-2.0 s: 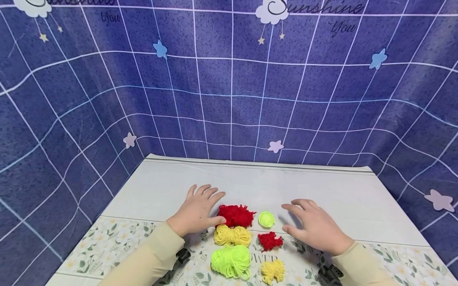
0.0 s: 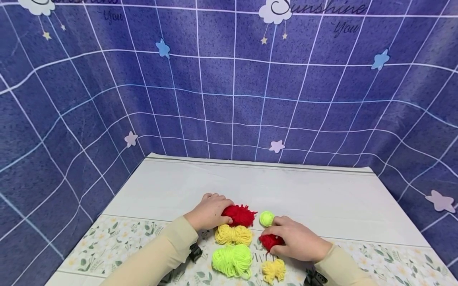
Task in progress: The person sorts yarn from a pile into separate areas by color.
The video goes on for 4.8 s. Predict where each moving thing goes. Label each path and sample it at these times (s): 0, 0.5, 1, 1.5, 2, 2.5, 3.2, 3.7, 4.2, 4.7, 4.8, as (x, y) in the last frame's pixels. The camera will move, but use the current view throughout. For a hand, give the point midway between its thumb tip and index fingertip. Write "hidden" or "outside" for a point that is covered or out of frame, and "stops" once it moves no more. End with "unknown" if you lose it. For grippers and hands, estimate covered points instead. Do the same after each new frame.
large red yarn bundle: (238, 216) (238, 216) (237, 215) (238, 216) (238, 216) (238, 216) (239, 215) (237, 208) (265, 197) (298, 205) (303, 207)
small red yarn bundle: (271, 241) (276, 238) (291, 230) (307, 221) (325, 215) (336, 221) (337, 225) stops
left hand: (228, 214) (228, 214) (228, 214) (228, 214) (228, 214) (228, 214) (228, 214) (227, 204) (252, 195) (283, 202) (288, 205)
right hand: (260, 244) (266, 242) (280, 233) (296, 223) (314, 217) (325, 224) stops

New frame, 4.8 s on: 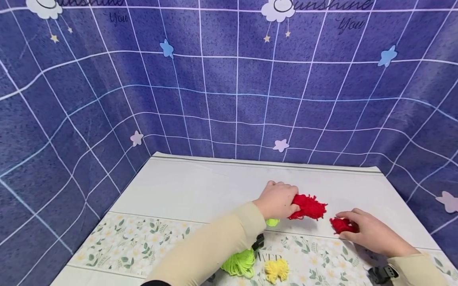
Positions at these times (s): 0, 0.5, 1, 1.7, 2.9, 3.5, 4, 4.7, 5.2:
large red yarn bundle: (306, 207) (320, 219) (316, 220) stops
large yellow yarn bundle: (235, 231) (235, 231) (235, 231) (235, 231) (235, 231) (235, 231) (235, 231) (246, 229) (245, 228)
left hand: (292, 204) (307, 216) (305, 221) (308, 213) (245, 215) (231, 224) (228, 230) stops
right hand: (332, 227) (332, 227) (331, 228) (329, 221) (291, 235) (281, 254) (273, 264) (269, 271) (270, 261)

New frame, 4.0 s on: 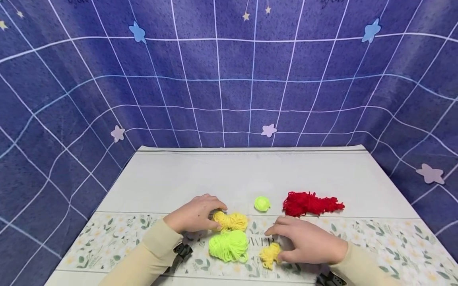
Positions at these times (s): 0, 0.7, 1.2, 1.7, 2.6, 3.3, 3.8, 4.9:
large yellow yarn bundle: (230, 222) (231, 222) (230, 222) (230, 222) (231, 223) (230, 223) (231, 218) (242, 172)
small yellow yarn bundle: (270, 254) (270, 254) (269, 246) (269, 200) (259, 172) stops
left hand: (220, 219) (221, 220) (222, 221) (221, 220) (221, 221) (221, 220) (222, 214) (231, 171)
right hand: (265, 248) (262, 255) (263, 245) (263, 201) (255, 173) (257, 170) (257, 170) (260, 169)

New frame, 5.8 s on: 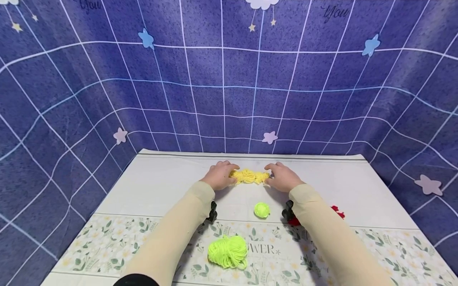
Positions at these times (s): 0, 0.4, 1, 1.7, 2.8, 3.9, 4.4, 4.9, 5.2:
large neon green yarn bundle: (228, 251) (228, 251) (228, 251) (228, 251) (230, 251) (219, 235) (198, 210) (190, 200) (190, 200)
left hand: (234, 174) (231, 175) (229, 186) (226, 204) (225, 250) (212, 232) (192, 208) (182, 198) (183, 198)
right hand: (260, 174) (260, 173) (258, 176) (256, 182) (252, 207) (253, 213) stops

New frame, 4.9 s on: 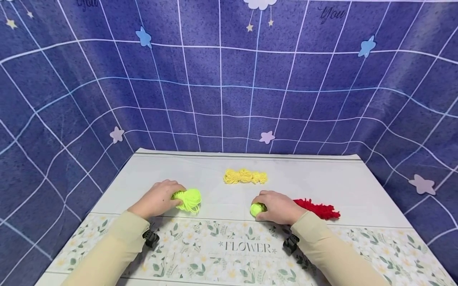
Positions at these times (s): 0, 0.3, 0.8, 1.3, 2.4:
small neon green yarn ball: (257, 210) (257, 210) (256, 208) (237, 202) (206, 199)
right hand: (249, 213) (250, 213) (248, 212) (229, 205) (200, 201)

